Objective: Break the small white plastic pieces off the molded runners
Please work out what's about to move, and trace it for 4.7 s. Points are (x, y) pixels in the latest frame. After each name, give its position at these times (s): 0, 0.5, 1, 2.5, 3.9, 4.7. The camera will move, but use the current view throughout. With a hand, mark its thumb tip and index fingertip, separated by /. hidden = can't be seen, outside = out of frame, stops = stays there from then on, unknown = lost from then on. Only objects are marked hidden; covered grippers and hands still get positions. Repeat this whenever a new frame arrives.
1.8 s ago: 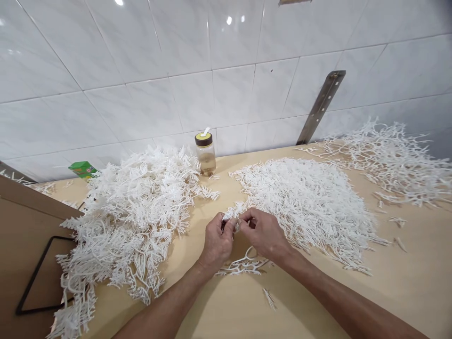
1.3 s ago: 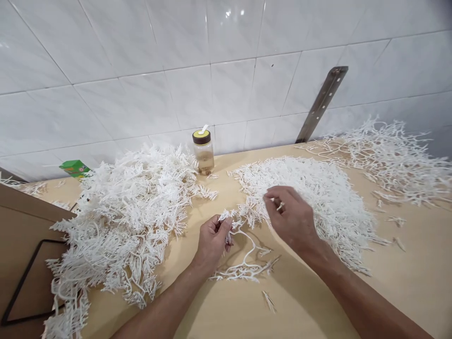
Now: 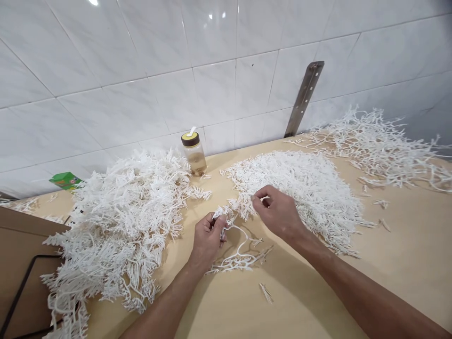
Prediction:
left hand: (227, 216)/(225, 228) (225, 213)/(223, 224) (225, 213)/(224, 224) (228, 219)/(227, 217) (228, 215)/(228, 225) (238, 228)/(239, 232)
right hand: (256, 198)/(257, 201) (232, 221)/(228, 219) (230, 223)/(228, 228) (276, 188)/(274, 186) (255, 203)/(254, 202) (240, 214)/(246, 227)

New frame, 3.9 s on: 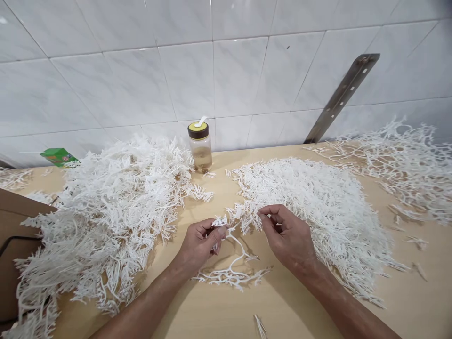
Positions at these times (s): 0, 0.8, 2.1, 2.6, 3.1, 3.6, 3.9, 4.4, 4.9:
white branched plastic runner: (235, 258) (238, 266) (226, 266) (229, 267) (233, 271) (233, 271) (234, 270) (232, 274) (231, 274)
left hand: (229, 227)/(227, 237) (238, 244)/(239, 248) (225, 227)/(219, 230) (230, 236)/(226, 237) (237, 241)/(235, 245) (237, 241)/(234, 249) (238, 242)/(232, 251) (234, 239)/(227, 247) (234, 238)/(227, 246)
right hand: (263, 217)/(261, 215) (244, 228)/(248, 243) (232, 236)/(237, 244) (241, 228)/(241, 226) (239, 237)/(231, 236) (238, 239)/(237, 243) (241, 238)/(239, 243) (269, 215)/(268, 218) (253, 224)/(247, 224)

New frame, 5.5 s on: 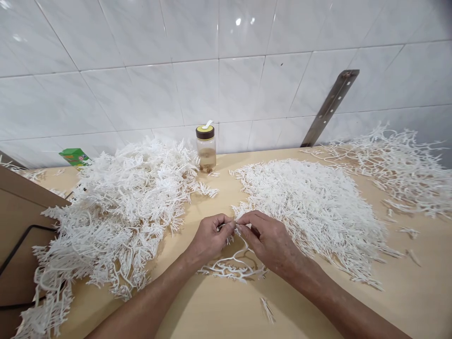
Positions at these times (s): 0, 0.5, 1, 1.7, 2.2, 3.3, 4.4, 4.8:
right hand: (242, 225)/(237, 227) (245, 225)/(242, 230) (266, 205)/(263, 204) (241, 226)/(238, 228) (243, 228)/(243, 237) (244, 223)/(237, 220) (241, 224)/(242, 230) (240, 224)/(240, 229)

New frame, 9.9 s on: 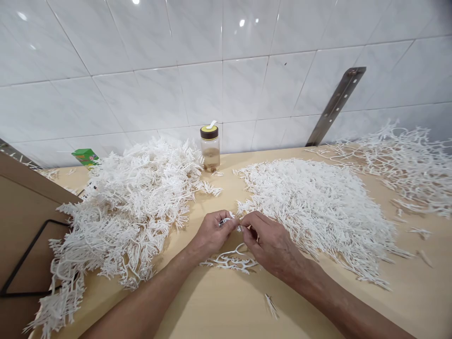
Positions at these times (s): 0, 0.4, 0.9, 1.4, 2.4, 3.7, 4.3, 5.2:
white branched plastic runner: (232, 252) (237, 252) (236, 247) (232, 249) (235, 241) (233, 239) stops
left hand: (242, 218)/(232, 230) (237, 216)/(231, 227) (234, 211)/(228, 224) (239, 214)/(231, 228) (223, 203)/(231, 209) (234, 214)/(238, 206) (240, 221)/(239, 213) (242, 222)/(239, 217)
right hand: (248, 228)/(242, 230) (251, 220)/(252, 226) (270, 208)/(261, 203) (244, 223)/(240, 224) (288, 193)/(293, 190) (240, 220)/(239, 228) (245, 214)/(244, 221) (245, 214)/(248, 228)

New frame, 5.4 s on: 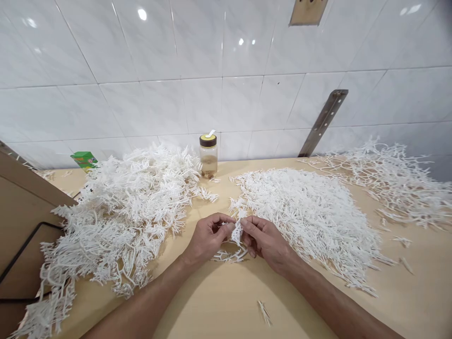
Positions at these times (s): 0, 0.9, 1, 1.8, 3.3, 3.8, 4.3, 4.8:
left hand: (236, 225)/(236, 224) (229, 231)/(230, 234) (227, 229)/(231, 227) (231, 230)/(238, 228) (239, 228)/(233, 231) (242, 234)/(235, 235) (232, 231)/(230, 234) (231, 234)/(230, 235)
right hand: (241, 220)/(245, 236) (236, 226)/(239, 229) (237, 226)/(239, 229) (239, 226)/(240, 228) (239, 227)/(239, 232) (238, 227)/(238, 231) (239, 228)/(238, 230) (241, 231)/(238, 230)

